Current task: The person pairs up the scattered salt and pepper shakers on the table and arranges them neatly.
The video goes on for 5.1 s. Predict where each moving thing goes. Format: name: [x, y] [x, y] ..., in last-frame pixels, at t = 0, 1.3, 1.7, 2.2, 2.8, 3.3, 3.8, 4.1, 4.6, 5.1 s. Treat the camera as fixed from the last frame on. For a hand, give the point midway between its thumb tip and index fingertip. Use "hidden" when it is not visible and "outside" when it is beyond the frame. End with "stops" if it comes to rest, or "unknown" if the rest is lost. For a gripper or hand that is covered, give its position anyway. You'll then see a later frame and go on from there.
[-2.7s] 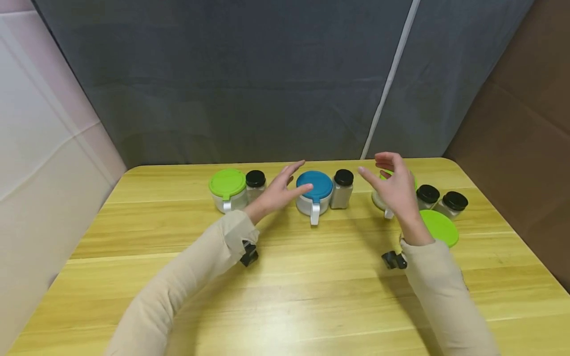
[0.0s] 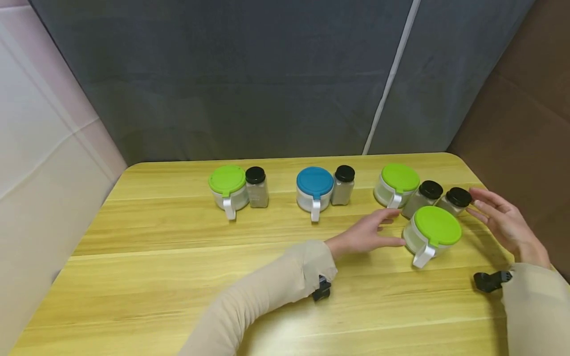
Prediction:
green-lidded seasoning jar: [432, 233] [432, 233] [433, 234] [435, 237] [437, 240] [439, 244] [438, 245] [437, 247] [431, 249] [422, 250]
left hand: [388, 224] [405, 217] [408, 221] [414, 227] [418, 231] [420, 234] [422, 238] [421, 240] [415, 240] [405, 240]

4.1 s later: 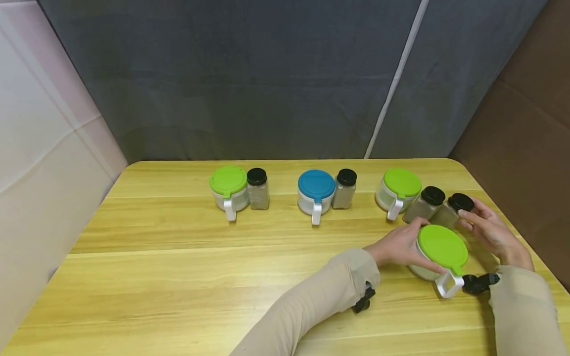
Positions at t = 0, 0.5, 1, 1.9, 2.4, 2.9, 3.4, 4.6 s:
green-lidded seasoning jar: [438, 253] [433, 255] [424, 255] [399, 261] [364, 255] [335, 255] [305, 255] [240, 260]
black-capped glass shaker: [454, 211] [456, 211] [458, 211] [468, 214] [469, 217] [463, 221] [438, 227] [362, 248]
left hand: [422, 245] [416, 245] [407, 246] [381, 252] [347, 247] [319, 247] [290, 247] [223, 252]
right hand: [444, 205] [449, 205] [453, 203] [463, 202] [464, 205] [459, 210] [433, 216] [354, 235]

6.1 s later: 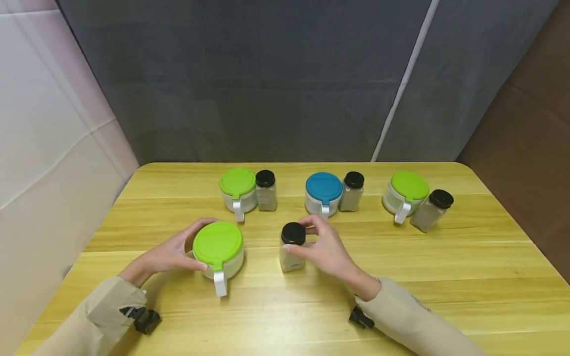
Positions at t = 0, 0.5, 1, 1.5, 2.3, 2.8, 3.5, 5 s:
black-capped glass shaker: [292, 247] [272, 247] [261, 246] [256, 245] stops
left hand: [204, 242] [206, 242] [206, 243] [206, 241] [204, 236] [200, 231] [212, 203] [345, 247]
right hand: [279, 234] [257, 236] [246, 236] [242, 237] [242, 238] [253, 237] [305, 226] [436, 202]

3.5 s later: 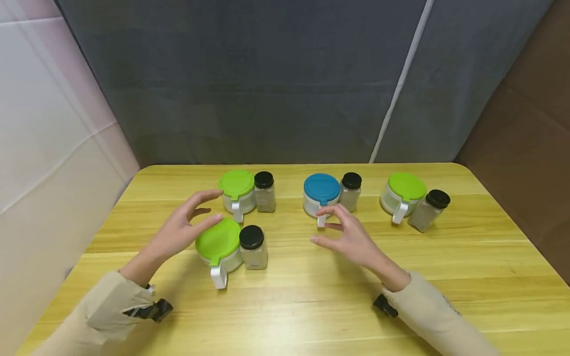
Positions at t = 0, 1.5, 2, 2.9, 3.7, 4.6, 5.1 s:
left hand: [211, 204] [341, 246] [353, 226] [365, 204] [370, 192] [376, 188] [381, 187]
right hand: [302, 226] [433, 202] [441, 202] [438, 202] [431, 202] [429, 200] [427, 200]

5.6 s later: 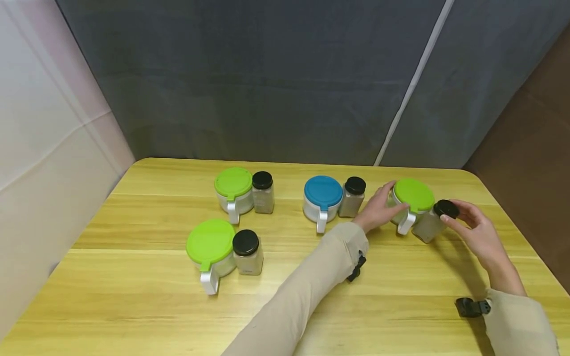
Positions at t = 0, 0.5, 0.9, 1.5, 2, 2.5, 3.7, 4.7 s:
green-lidded seasoning jar: [411, 202] [410, 205] [410, 207] [410, 209] [409, 212] [413, 216] [410, 246] [380, 277]
black-capped glass shaker: [436, 221] [439, 221] [440, 222] [440, 222] [441, 224] [448, 225] [455, 235] [438, 255]
left hand: [388, 191] [390, 199] [391, 199] [393, 202] [393, 205] [397, 210] [395, 239] [363, 269]
right hand: [434, 209] [434, 210] [434, 210] [434, 211] [435, 212] [441, 215] [449, 221] [436, 240]

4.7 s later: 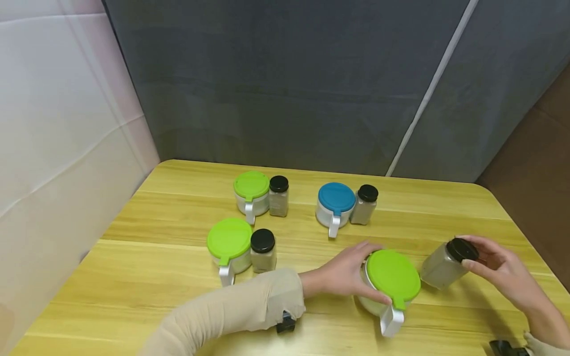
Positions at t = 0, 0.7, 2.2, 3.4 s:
green-lidded seasoning jar: [389, 282] [358, 286] [334, 269] [334, 263]
black-capped glass shaker: [448, 263] [422, 275] [378, 273] [370, 265]
left hand: [374, 271] [344, 276] [318, 260] [318, 254]
right hand: [446, 248] [418, 260] [371, 260] [360, 254]

